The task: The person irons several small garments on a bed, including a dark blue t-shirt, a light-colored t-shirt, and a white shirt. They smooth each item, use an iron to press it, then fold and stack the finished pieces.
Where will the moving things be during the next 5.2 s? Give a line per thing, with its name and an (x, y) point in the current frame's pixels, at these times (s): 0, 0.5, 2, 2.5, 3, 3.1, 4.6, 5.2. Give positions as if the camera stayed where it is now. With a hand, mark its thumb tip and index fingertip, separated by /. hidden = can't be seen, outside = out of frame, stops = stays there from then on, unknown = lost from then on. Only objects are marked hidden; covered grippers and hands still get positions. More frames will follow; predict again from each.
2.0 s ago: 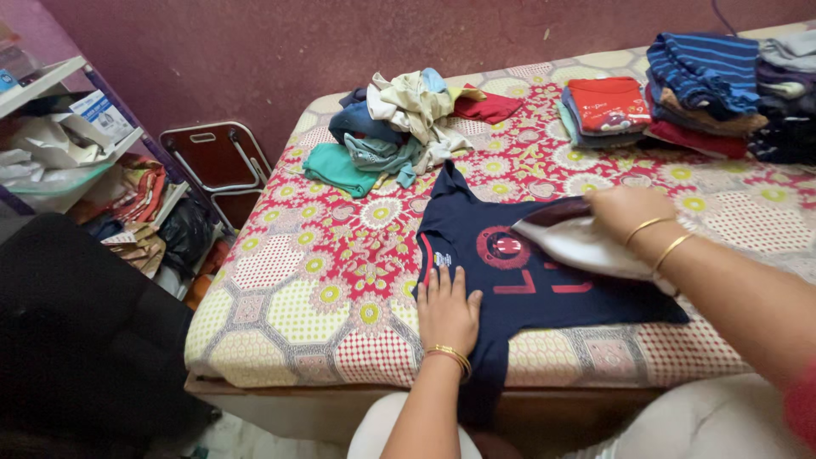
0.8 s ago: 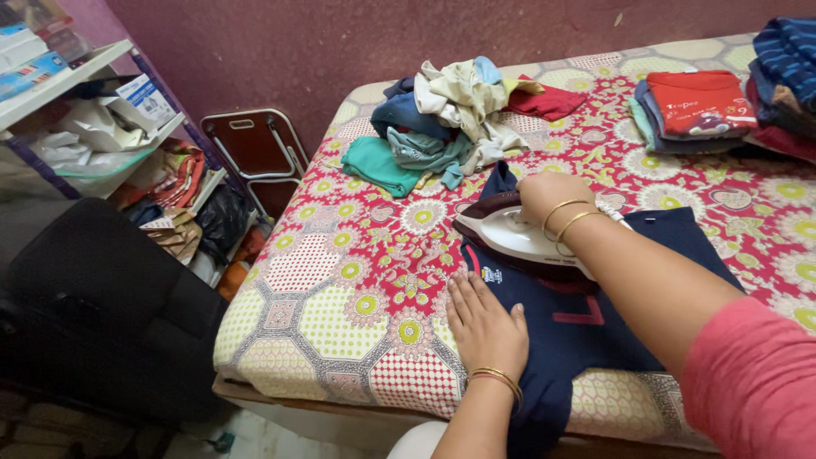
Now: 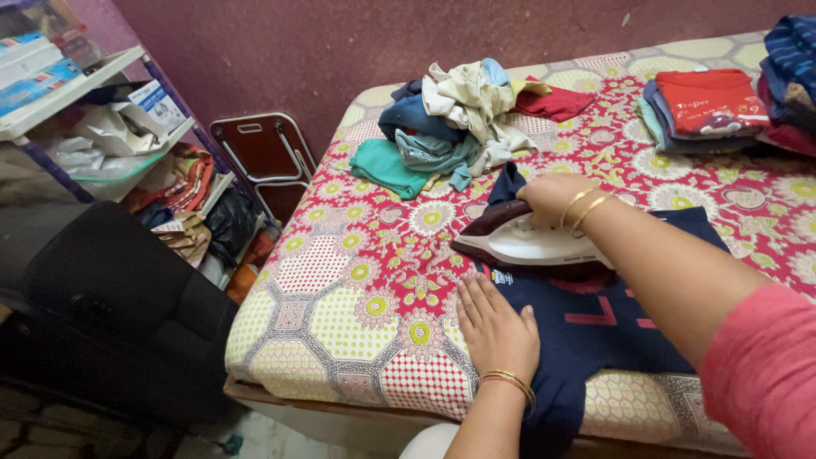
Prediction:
white and maroon clothes iron: (535, 240) (552, 259) (629, 250) (761, 348) outside outside outside outside
dark blue t-shirt with red print: (584, 301) (584, 301) (584, 301) (584, 301) (584, 301) (584, 301) (656, 270) (603, 295)
left hand: (527, 308)/(473, 274) (516, 297)/(468, 269) (501, 303)/(479, 274) (497, 326)/(482, 299) (494, 327)/(482, 302) (494, 328)/(480, 302) (484, 138)/(483, 125) (502, 225)/(484, 206)
right hand: (530, 223)/(528, 212) (552, 235)/(562, 222) (618, 243)/(621, 227) (765, 310)/(746, 293) outside outside outside (692, 236)/(683, 224)

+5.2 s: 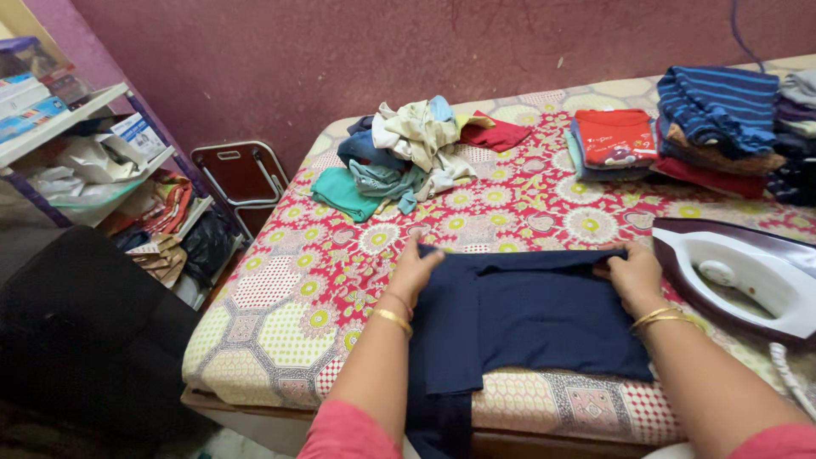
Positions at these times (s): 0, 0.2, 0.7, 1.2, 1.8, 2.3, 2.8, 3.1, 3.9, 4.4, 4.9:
white and maroon clothes iron: (739, 278) (739, 278) (739, 278) (739, 278) (739, 278) (739, 278) (757, 262) (611, 273) (596, 343) (481, 334) (492, 344)
dark blue t-shirt with red print: (529, 312) (525, 312) (512, 302) (518, 304) (515, 295) (510, 312) (492, 310) stops
left hand: (441, 251)/(428, 234) (438, 293)/(444, 287) (417, 219)/(403, 205) (419, 248)/(402, 247) (472, 311)/(448, 290) (418, 333)/(395, 308) (410, 325)/(389, 327) (400, 321)/(392, 331) (408, 327)/(400, 314) (371, 328)/(367, 312) (377, 321)/(380, 306)
right hand: (610, 258)/(602, 247) (599, 253)/(603, 250) (588, 247)/(598, 240) (596, 244)/(607, 233) (473, 334)/(481, 296) (623, 316)/(652, 297) (695, 260)/(694, 257) (618, 247)/(616, 236) (600, 322)/(604, 306) (483, 316)/(483, 299) (493, 310)/(493, 299)

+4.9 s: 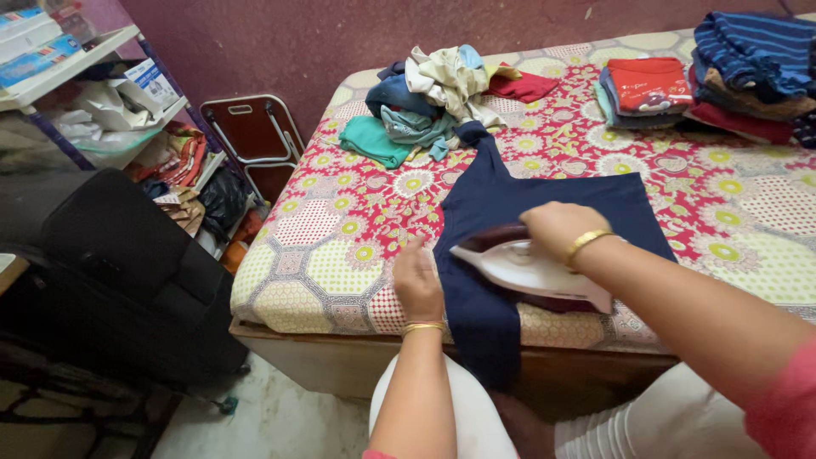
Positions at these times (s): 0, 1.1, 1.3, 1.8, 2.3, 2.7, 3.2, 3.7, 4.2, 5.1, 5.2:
white and maroon clothes iron: (533, 269) (524, 224) (501, 205) (501, 214) (665, 194) (620, 185) (581, 212) (634, 268) outside (775, 214) (775, 214)
dark blue t-shirt with red print: (529, 223) (529, 223) (529, 223) (529, 223) (529, 223) (529, 223) (529, 223) (529, 223) (529, 223) (549, 231) (545, 232)
left hand: (421, 251)/(421, 239) (470, 263)/(441, 240) (471, 266)/(440, 242) (468, 264)/(439, 240) (465, 266)/(442, 239) (466, 267)/(442, 239) (464, 266)/(439, 240) (464, 274)/(440, 250) (461, 277)/(437, 251) (465, 300)/(440, 295) (468, 293)/(449, 289)
right hand: (532, 240)/(530, 232) (533, 196)/(533, 193) (511, 172)/(512, 176) (504, 190)/(503, 184) (680, 172)/(678, 162) (629, 170)/(623, 160) (577, 203)/(575, 192) (641, 233)/(632, 227) (805, 176)/(810, 176) (640, 271)/(632, 255) (639, 268)/(633, 254)

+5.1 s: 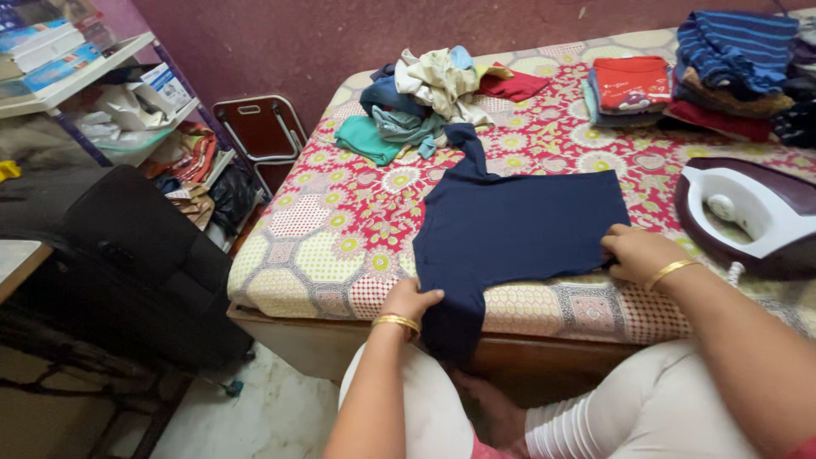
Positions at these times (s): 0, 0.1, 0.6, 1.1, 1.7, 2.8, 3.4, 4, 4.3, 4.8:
dark blue t-shirt with red print: (516, 229) (514, 230) (519, 208) (517, 207) (520, 232) (515, 240) (520, 242) (524, 232) (524, 242) (524, 247)
left hand: (443, 295)/(422, 290) (445, 288)/(431, 284) (406, 211)/(404, 214) (433, 224)/(426, 221) (424, 258)/(414, 248) (436, 285)/(435, 257) (468, 292)/(460, 271) (521, 254)/(502, 233) (459, 225)/(436, 206) (429, 211)/(420, 212)
right hand: (613, 270)/(606, 254) (614, 268)/(609, 253) (617, 227)/(620, 207) (613, 239)/(607, 228) (635, 258)/(619, 248) (600, 228)/(597, 221) (594, 258)/(580, 233) (529, 252)/(536, 227) (573, 219)/(589, 195) (610, 210)/(614, 198)

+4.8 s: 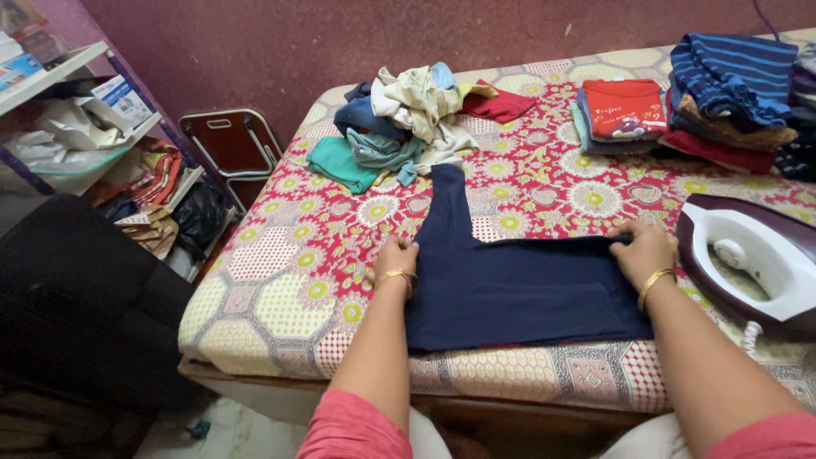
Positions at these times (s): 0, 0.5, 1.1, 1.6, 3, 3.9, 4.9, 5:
dark blue t-shirt with red print: (523, 291) (524, 302) (518, 308) (492, 305) (524, 307) (526, 309) (455, 315) (455, 314)
left hand: (417, 246)/(407, 247) (419, 286)/(411, 283) (429, 299)/(419, 294) (434, 302)/(418, 298) (427, 292)/(417, 292) (469, 305)/(442, 278) (388, 280)/(425, 274) (404, 280)/(420, 273)
right hand: (614, 245)/(617, 231) (655, 281)/(649, 271) (551, 249)/(542, 240) (464, 228)/(461, 196) (604, 297)/(594, 269) (565, 286)/(593, 257) (442, 298)/(442, 252) (448, 285)/(447, 249)

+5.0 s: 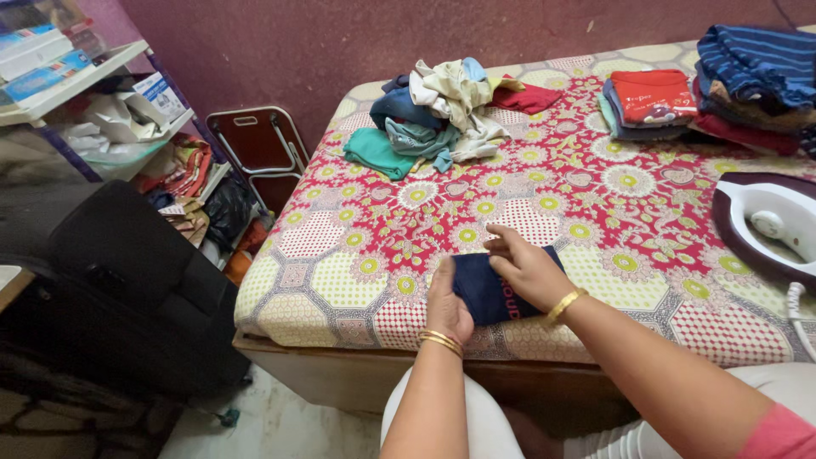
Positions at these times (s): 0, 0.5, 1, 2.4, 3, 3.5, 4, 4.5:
dark blue t-shirt with red print: (497, 288) (508, 284) (539, 261) (666, 86) stops
cream printed t-shirt: (453, 88) (453, 88) (453, 88) (453, 88) (453, 88) (453, 88) (457, 91) (511, 198)
left hand: (445, 259)/(457, 254) (438, 266)/(424, 241) (546, 289)/(499, 252) (560, 259)/(543, 232) (501, 213)/(488, 197) (483, 170)/(471, 148) (483, 153)/(464, 138) (537, 287)/(526, 263)
right hand: (491, 260)/(488, 228) (558, 263)/(572, 251) (556, 251)/(549, 243) (629, 151)/(619, 142) (533, 229)/(539, 208) (527, 220)/(530, 203) (533, 218)/(532, 202) (534, 237)/(539, 220)

